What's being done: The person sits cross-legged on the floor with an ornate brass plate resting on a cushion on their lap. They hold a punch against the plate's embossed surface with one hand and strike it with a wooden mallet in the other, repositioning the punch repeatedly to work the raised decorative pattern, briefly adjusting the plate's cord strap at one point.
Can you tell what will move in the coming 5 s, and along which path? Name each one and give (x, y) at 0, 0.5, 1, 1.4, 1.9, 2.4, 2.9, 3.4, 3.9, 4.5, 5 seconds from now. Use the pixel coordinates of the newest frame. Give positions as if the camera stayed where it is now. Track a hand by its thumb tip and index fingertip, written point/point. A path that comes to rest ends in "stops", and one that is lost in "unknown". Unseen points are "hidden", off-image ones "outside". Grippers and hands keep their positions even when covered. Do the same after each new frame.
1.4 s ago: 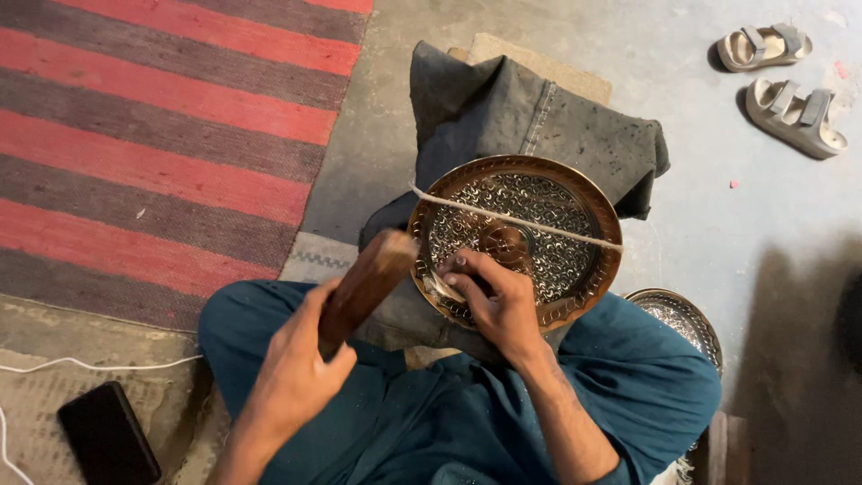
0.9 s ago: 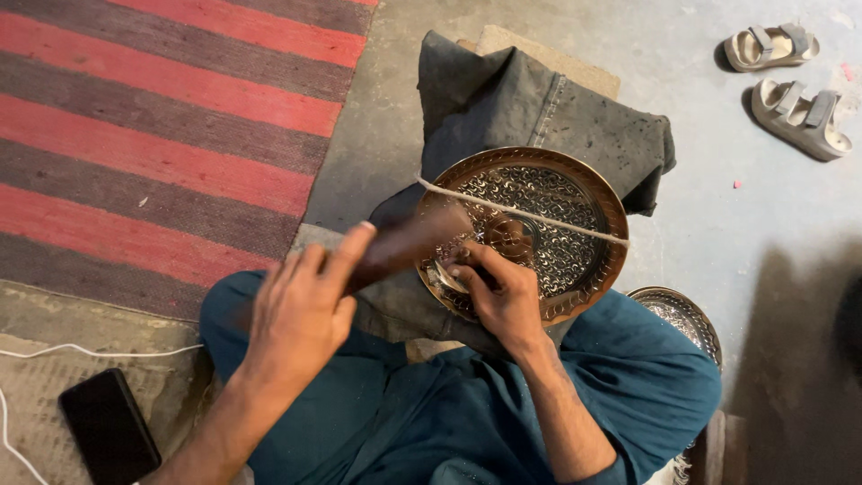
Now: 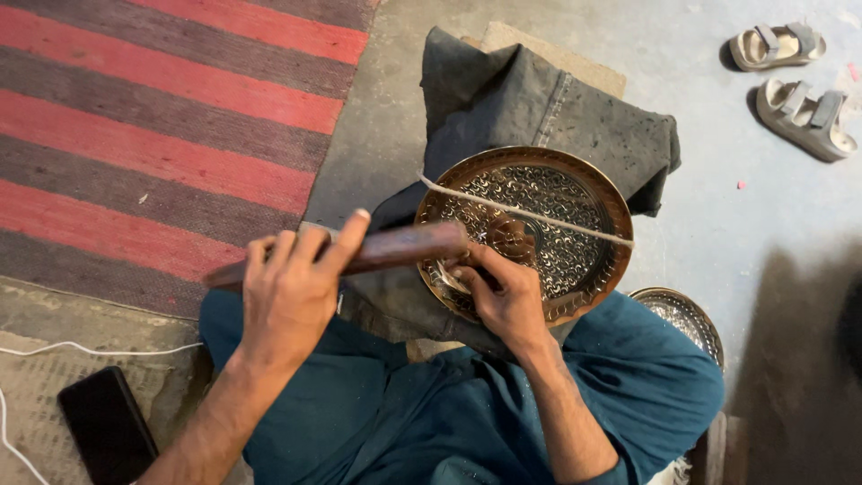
wooden mallet stick: (347, 257) (356, 247) (356, 245) (351, 255) (356, 279) (363, 263) (351, 270) (352, 263) (355, 261) (353, 260) (365, 279)
left hand: (337, 271)/(363, 214) (343, 271)/(358, 214) (346, 290)/(341, 218) (338, 273)/(362, 213) (352, 319)/(339, 255) (349, 301)/(354, 231) (342, 294)/(357, 229) (347, 289)/(351, 231) (345, 293)/(351, 234) (349, 299)/(333, 238) (346, 297)/(359, 237)

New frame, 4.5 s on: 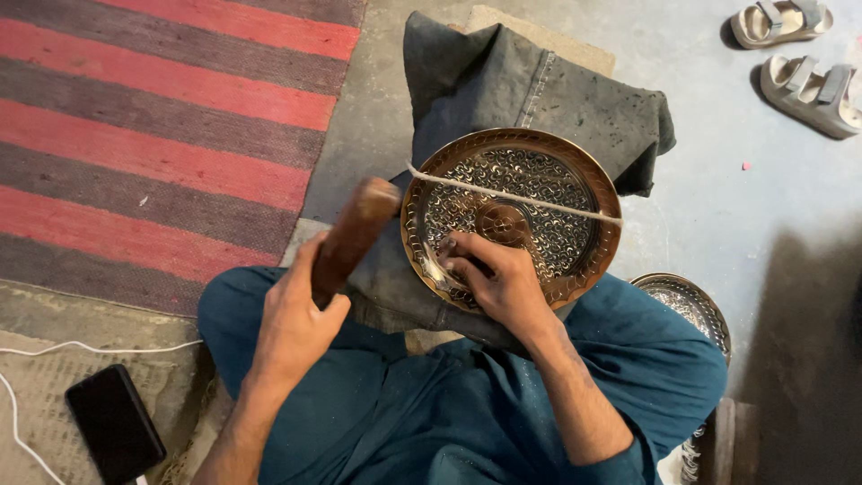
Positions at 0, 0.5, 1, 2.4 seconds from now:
wooden mallet stick: (343, 251) (356, 269) (339, 265) (346, 267)
left hand: (342, 290)/(323, 228) (339, 288)/(347, 226) (331, 288)/(338, 229) (339, 285)/(348, 225)

